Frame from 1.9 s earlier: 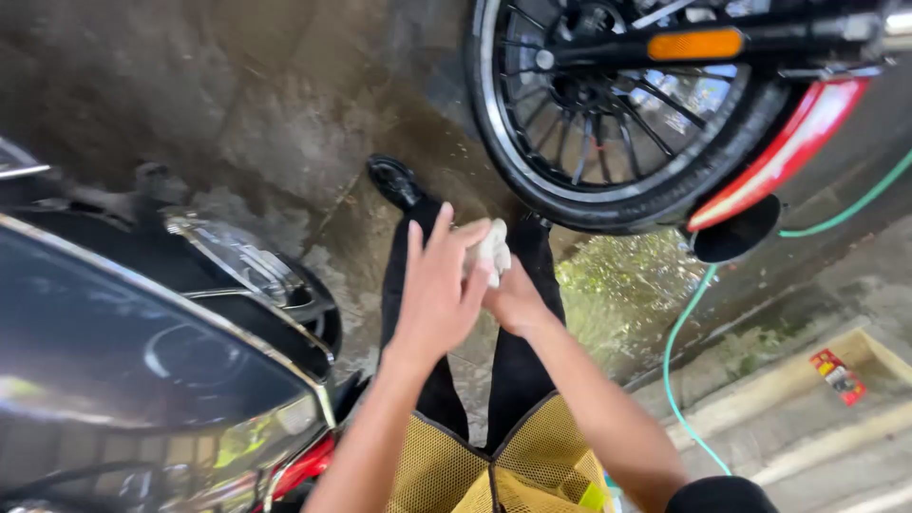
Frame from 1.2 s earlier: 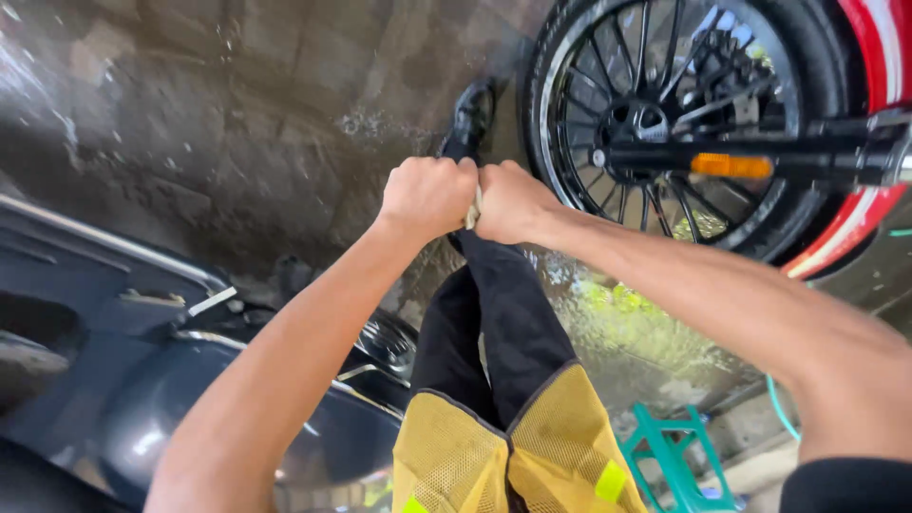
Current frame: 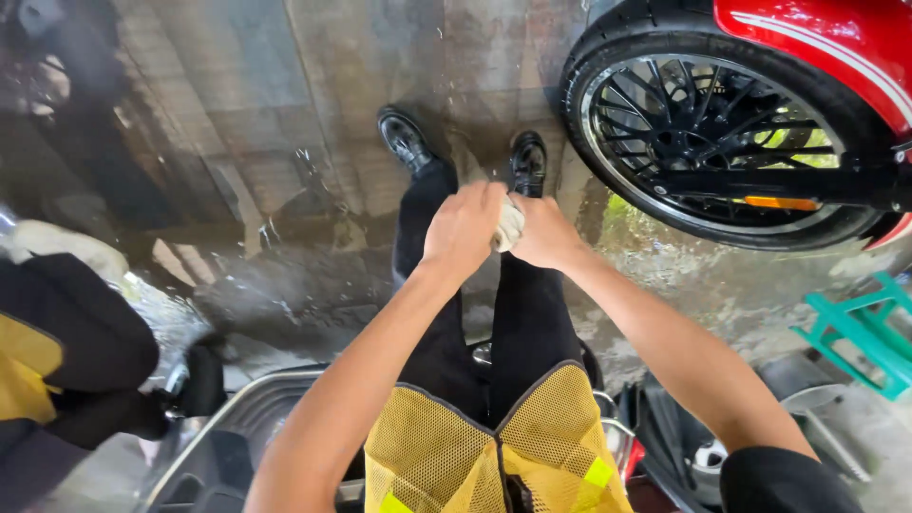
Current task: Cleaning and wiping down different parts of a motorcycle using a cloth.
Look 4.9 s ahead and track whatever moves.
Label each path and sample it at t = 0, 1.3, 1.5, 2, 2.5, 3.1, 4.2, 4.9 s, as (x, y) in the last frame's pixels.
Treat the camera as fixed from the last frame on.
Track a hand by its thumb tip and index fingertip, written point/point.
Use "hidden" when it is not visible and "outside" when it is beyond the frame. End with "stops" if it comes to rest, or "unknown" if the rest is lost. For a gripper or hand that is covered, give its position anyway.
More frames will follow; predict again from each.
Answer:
off-white cleaning cloth: (507, 224) (507, 184) (502, 189) (534, 148) (600, 175) (826, 82) outside outside
left hand: (493, 239)/(490, 203) (505, 200)/(512, 181) (500, 200)/(498, 184) (512, 169)/(497, 124) (598, 178)/(590, 132) (908, 108)/(867, 103) outside outside
right hand: (501, 236)/(504, 210) (499, 177)/(525, 174) (499, 177)/(522, 181) (514, 177)/(578, 123) (616, 215)/(604, 197) (812, 169)/(801, 163) outside outside

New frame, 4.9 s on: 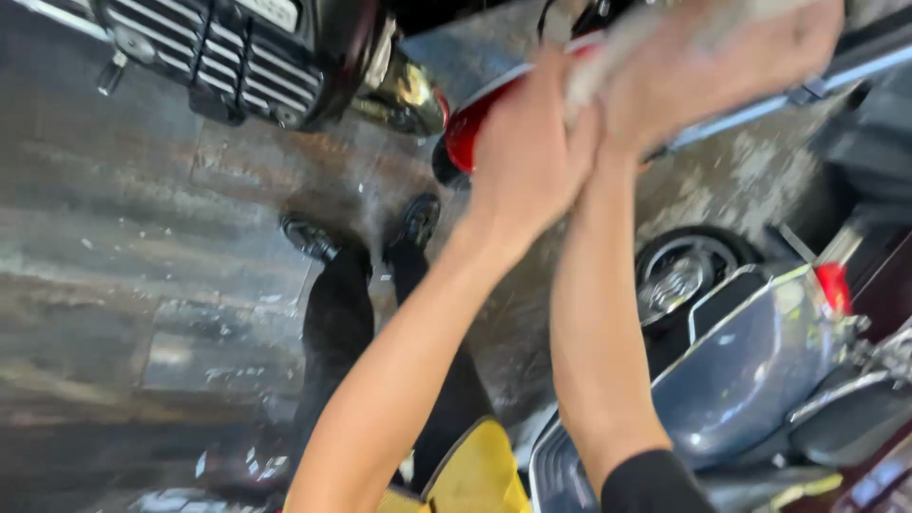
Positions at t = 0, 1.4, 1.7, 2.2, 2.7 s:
off-white cleaning cloth: (627, 50) (573, 131) (458, 237) (781, 114) (664, 76)
left hand: (581, 96)/(560, 67) (496, 264)/(491, 258) (447, 271)/(445, 263) (469, 272)/(464, 264) (480, 267)/(476, 258)
right hand: (671, 5)/(770, 0) (527, 137)/(530, 104) (476, 233)/(466, 212) (687, 138)/(682, 114) (669, 119)/(672, 97)

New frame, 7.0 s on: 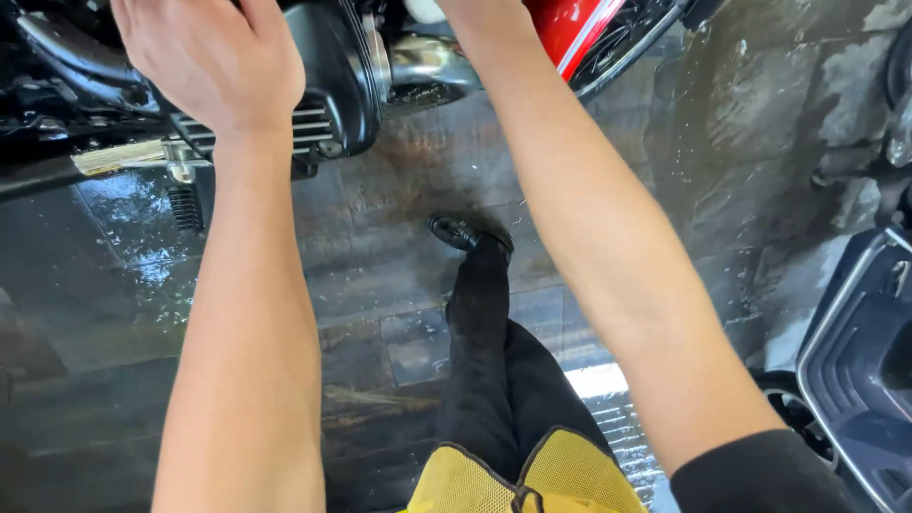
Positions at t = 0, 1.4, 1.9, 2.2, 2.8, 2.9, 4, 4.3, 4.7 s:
off-white cleaning cloth: hidden hidden outside outside outside outside (62, 220) (62, 258) outside

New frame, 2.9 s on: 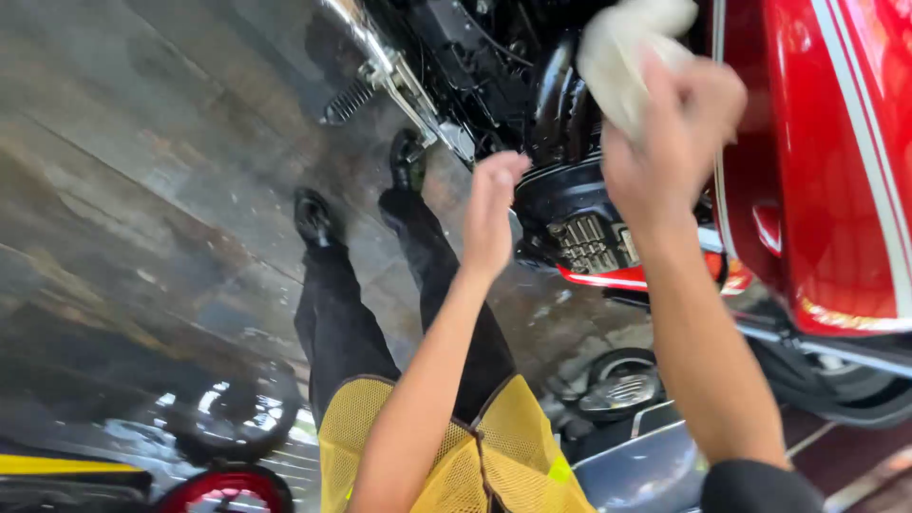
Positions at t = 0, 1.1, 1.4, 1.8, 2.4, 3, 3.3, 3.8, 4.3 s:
off-white cleaning cloth: (627, 60) (490, 195) (474, 216) (472, 218) (566, 122) (548, 133) (566, 116) (570, 118) (585, 134)
left hand: (504, 176)/(522, 163) (473, 200)/(474, 182) (411, 208)/(406, 177) (511, 288)/(495, 227) (540, 63)/(524, 56) (527, 67)/(527, 48) (524, 122)/(511, 96) (615, 98)/(600, 60) (669, 85)/(643, 60)
right hand: (620, 106)/(644, 58) (509, 208)/(520, 199) (524, 240)/(538, 245) (533, 282)/(541, 254) (621, 107)/(619, 107) (545, 112)/(555, 48) (539, 186)/(541, 129) (632, 236)/(669, 186) (641, 222)/(670, 188)

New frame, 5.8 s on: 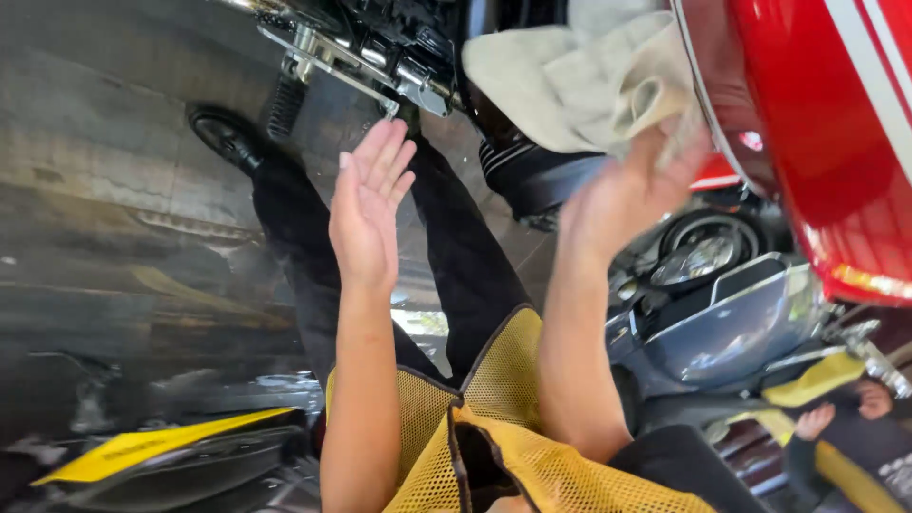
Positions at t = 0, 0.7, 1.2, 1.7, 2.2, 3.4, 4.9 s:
off-white cleaning cloth: (598, 83) (431, 171) (609, 245) (599, 289) (562, 237) (457, 399) (555, 245)
left hand: (341, 160)/(383, 123) (173, 219)/(224, 191) (555, 266)/(565, 246) (548, 335)/(548, 315) (497, 266)/(469, 264) (463, 268)/(452, 256) (502, 292)/(493, 265)
right hand: (654, 121)/(692, 101) (495, 209)/(520, 193) (595, 230)/(636, 259) (569, 308)/(608, 310) (548, 230)/(556, 231) (511, 477)/(497, 442) (595, 241)/(607, 231)

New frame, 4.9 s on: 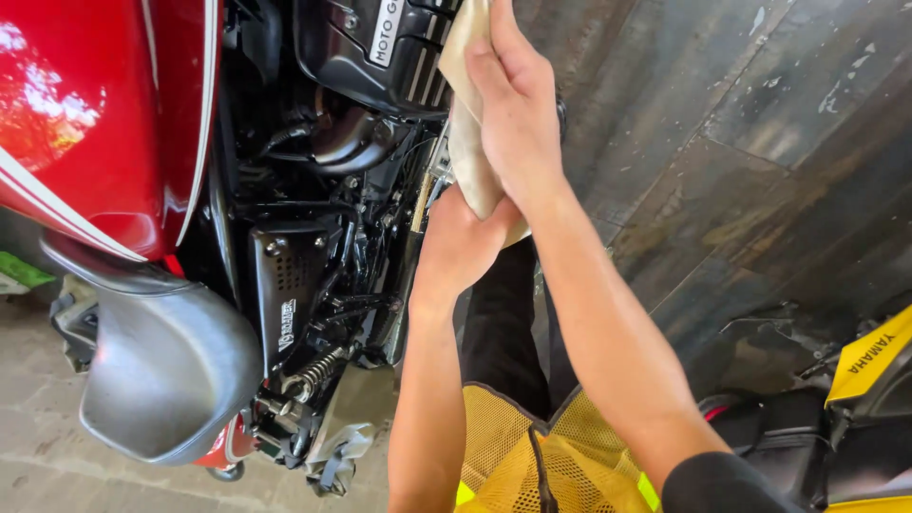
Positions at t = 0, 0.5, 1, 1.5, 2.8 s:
off-white cleaning cloth: (470, 114) (546, 55) (494, 192) (486, 155) (494, 202)
left hand: (519, 198)/(511, 176) (536, 200)/(500, 155) (517, 208)/(485, 171) (506, 244)/(479, 195) (535, 214)/(502, 160)
right hand: (463, 41)/outside (428, 40)/outside (440, 43)/outside (420, 95)/(474, 19) (438, 41)/outside

